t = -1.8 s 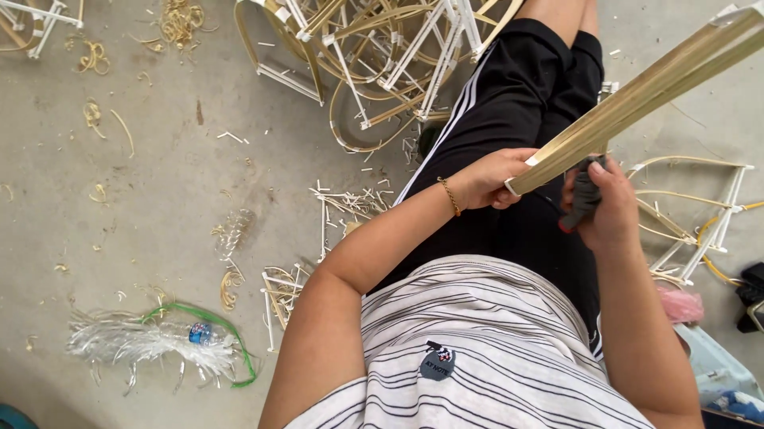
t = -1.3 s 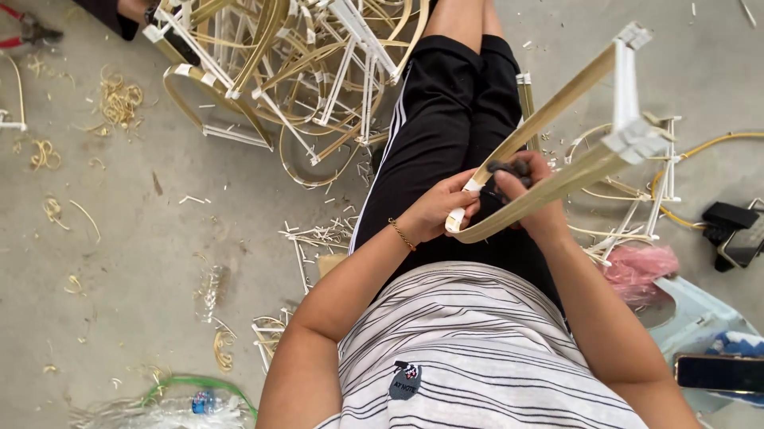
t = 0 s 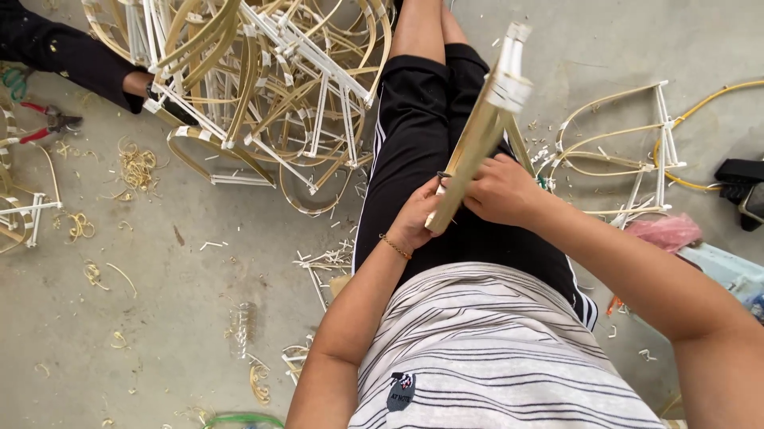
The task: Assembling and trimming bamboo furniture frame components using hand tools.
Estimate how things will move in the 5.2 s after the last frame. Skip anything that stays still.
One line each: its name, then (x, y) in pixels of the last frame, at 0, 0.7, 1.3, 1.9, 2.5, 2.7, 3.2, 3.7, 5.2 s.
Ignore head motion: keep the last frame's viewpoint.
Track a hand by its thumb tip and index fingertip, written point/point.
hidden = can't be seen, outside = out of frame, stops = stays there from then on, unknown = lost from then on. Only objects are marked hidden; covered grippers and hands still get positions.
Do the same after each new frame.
U-shaped bamboo frame with white crossbars: (477, 137) (453, 134) (460, 125) (455, 136) (447, 133) (458, 134) (446, 131) (440, 133) (462, 143)
knife with gray cloth-wrapped handle: (451, 179) hidden hidden (502, 145) (472, 162) (472, 144) (500, 129) (492, 169) (510, 76)
left hand: (451, 196)/(459, 173) (437, 191)/(444, 180) (444, 192)/(453, 175) (441, 196)/(450, 177) (440, 192)/(450, 179) (445, 196)/(452, 182) (443, 194)/(453, 178) (439, 194)/(449, 177) (444, 202)/(455, 183)
right hand: (464, 195)/(454, 188) (463, 176)/(447, 167) (493, 77)/(487, 68) (491, 118)/(485, 99) (462, 141)/(461, 120) (447, 149)/(465, 112) (508, 116)/(505, 85) (510, 184)/(500, 159) (486, 72)/(529, 36)

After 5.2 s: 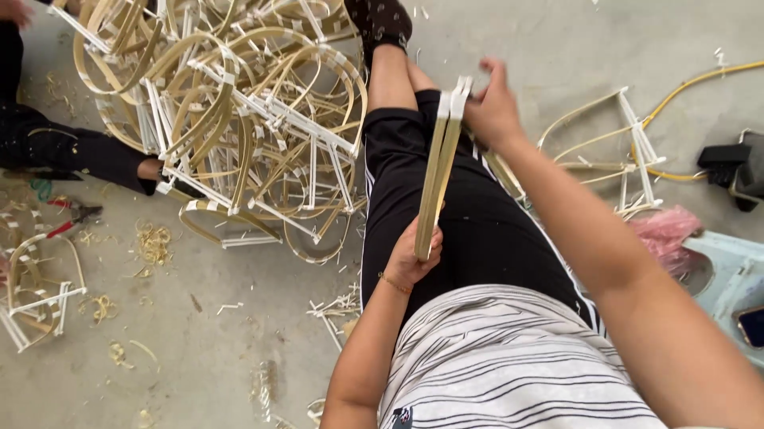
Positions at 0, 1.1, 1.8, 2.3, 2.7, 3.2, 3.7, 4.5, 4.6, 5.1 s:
U-shaped bamboo frame with white crossbars: (442, 167) (423, 165) (427, 155) (449, 175) (439, 163) (443, 167) (433, 169) (443, 174) (427, 169) (405, 174)
knife with gray cloth-wrapped handle: (475, 101) (455, 117) (475, 219) (480, 217) (458, 218) (466, 158) (476, 93) (451, 194) (449, 205) (466, 204)
left hand: (433, 225)/(441, 205) (424, 228)/(430, 214) (396, 205)/(392, 190) (424, 222)/(442, 210) (434, 227)/(441, 217) (430, 229)/(436, 214) (431, 235)/(440, 217) (433, 234)/(440, 214) (430, 230)/(433, 209) (429, 230)/(431, 205)
right hand: (452, 101)/(485, 64) (428, 130)/(456, 105) (455, 194)/(442, 194) (464, 194)/(455, 198) (444, 214)/(437, 191) (447, 172)/(448, 162) (469, 93)/(464, 96) (462, 128)/(457, 128) (441, 187)/(438, 181) (446, 198)/(440, 180)

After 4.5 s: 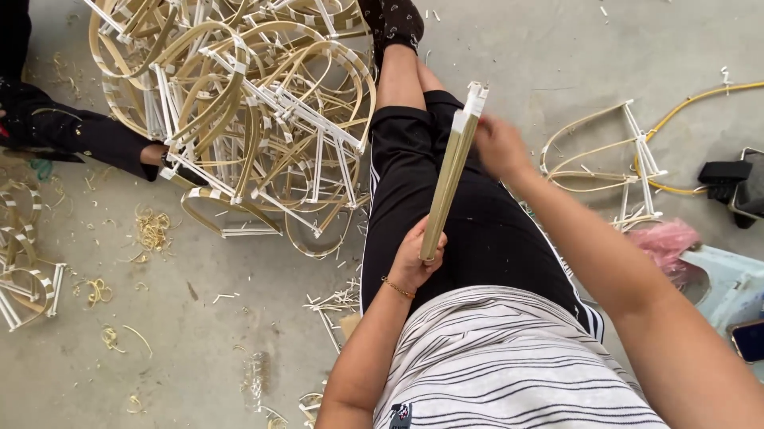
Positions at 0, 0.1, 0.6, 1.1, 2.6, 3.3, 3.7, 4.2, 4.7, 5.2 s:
U-shaped bamboo frame with white crossbars: (452, 170) (436, 164) (414, 168) (426, 162) (443, 164) (433, 172) (427, 165) (430, 192) (458, 239) (437, 223)
knife with gray cloth-wrapped handle: (459, 191) (456, 202) (474, 202) (473, 155) (457, 184) (450, 201) (450, 180) (455, 213) (455, 205) (524, 219)
right hand: (473, 124)/(468, 124) (449, 183)/(447, 177) (455, 194)/(449, 177) (460, 153)/(458, 147) (440, 193)/(460, 148) (431, 207)/(446, 167) (436, 188)/(451, 139) (435, 212)/(437, 184) (442, 206)/(441, 196) (445, 189)/(459, 168)

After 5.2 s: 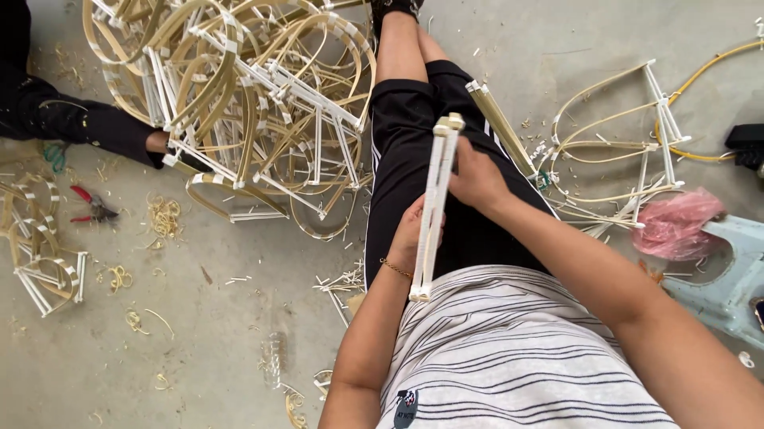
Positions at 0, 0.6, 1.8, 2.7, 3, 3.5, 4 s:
U-shaped bamboo frame with white crossbars: (434, 205) (415, 199) (473, 224) (476, 217) (476, 224) (492, 191) (514, 169)
knife with gray cloth-wrapped handle: (524, 196) (595, 208) (674, 218) stops
left hand: (441, 211)/(445, 194) (428, 195)/(435, 176) (461, 228)/(456, 224) (464, 217)/(464, 215) (458, 206)/(454, 227) (464, 169)/(470, 175) (421, 154)/(419, 145)
right hand: (442, 169)/(456, 147) (585, 187)/(580, 183) (499, 228)/(494, 224) (472, 235)/(469, 204) (495, 223)/(489, 216) (537, 162)/(529, 180) (601, 126)/(588, 163)

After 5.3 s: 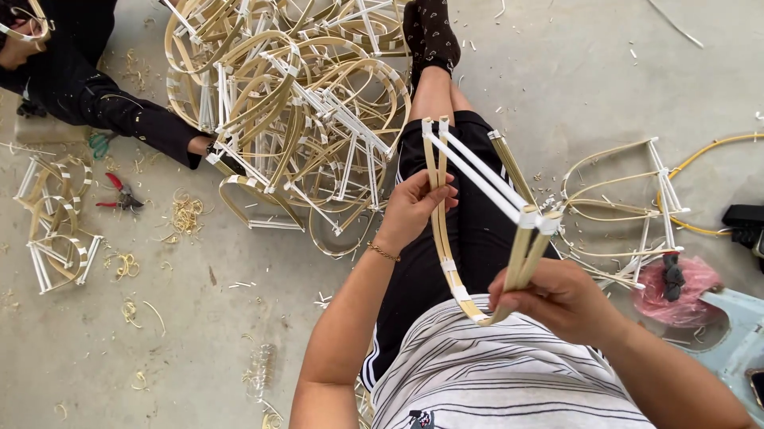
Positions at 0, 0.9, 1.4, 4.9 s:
U-shaped bamboo frame with white crossbars: (483, 232) (508, 218) (505, 184) outside
left hand: (446, 189)/(450, 181) (431, 179)/(430, 164) (465, 209)/(474, 190) (32, 229)/(8, 243)
right hand: (504, 301)/(496, 293) (573, 229)/(573, 191) (552, 189)/(542, 176) (507, 244)/(502, 233)

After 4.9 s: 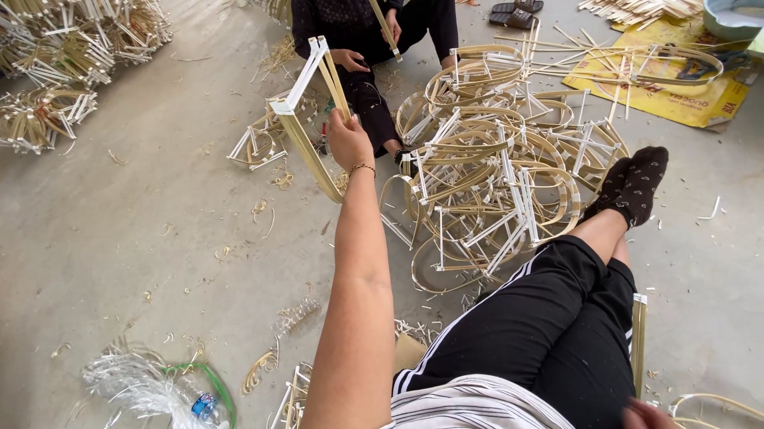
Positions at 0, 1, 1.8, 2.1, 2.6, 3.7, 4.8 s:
U-shaped bamboo frame with white crossbars: (313, 119) (340, 104) (640, 316) (636, 322) (624, 328) (587, 331) (608, 330)
left hand: (354, 116)/(339, 112) (351, 124)/(358, 132) (581, 310)/(582, 330) (594, 334)/(595, 346) (578, 333)/(580, 348) (517, 278)/(517, 301) (532, 318)/(534, 306)
right hand: (591, 419)/(592, 406) (582, 391)/(579, 381) (658, 337)/(696, 328) (627, 338)/(608, 339) (621, 347)/(598, 345) (637, 394)/(634, 374) (643, 384)/(668, 363)

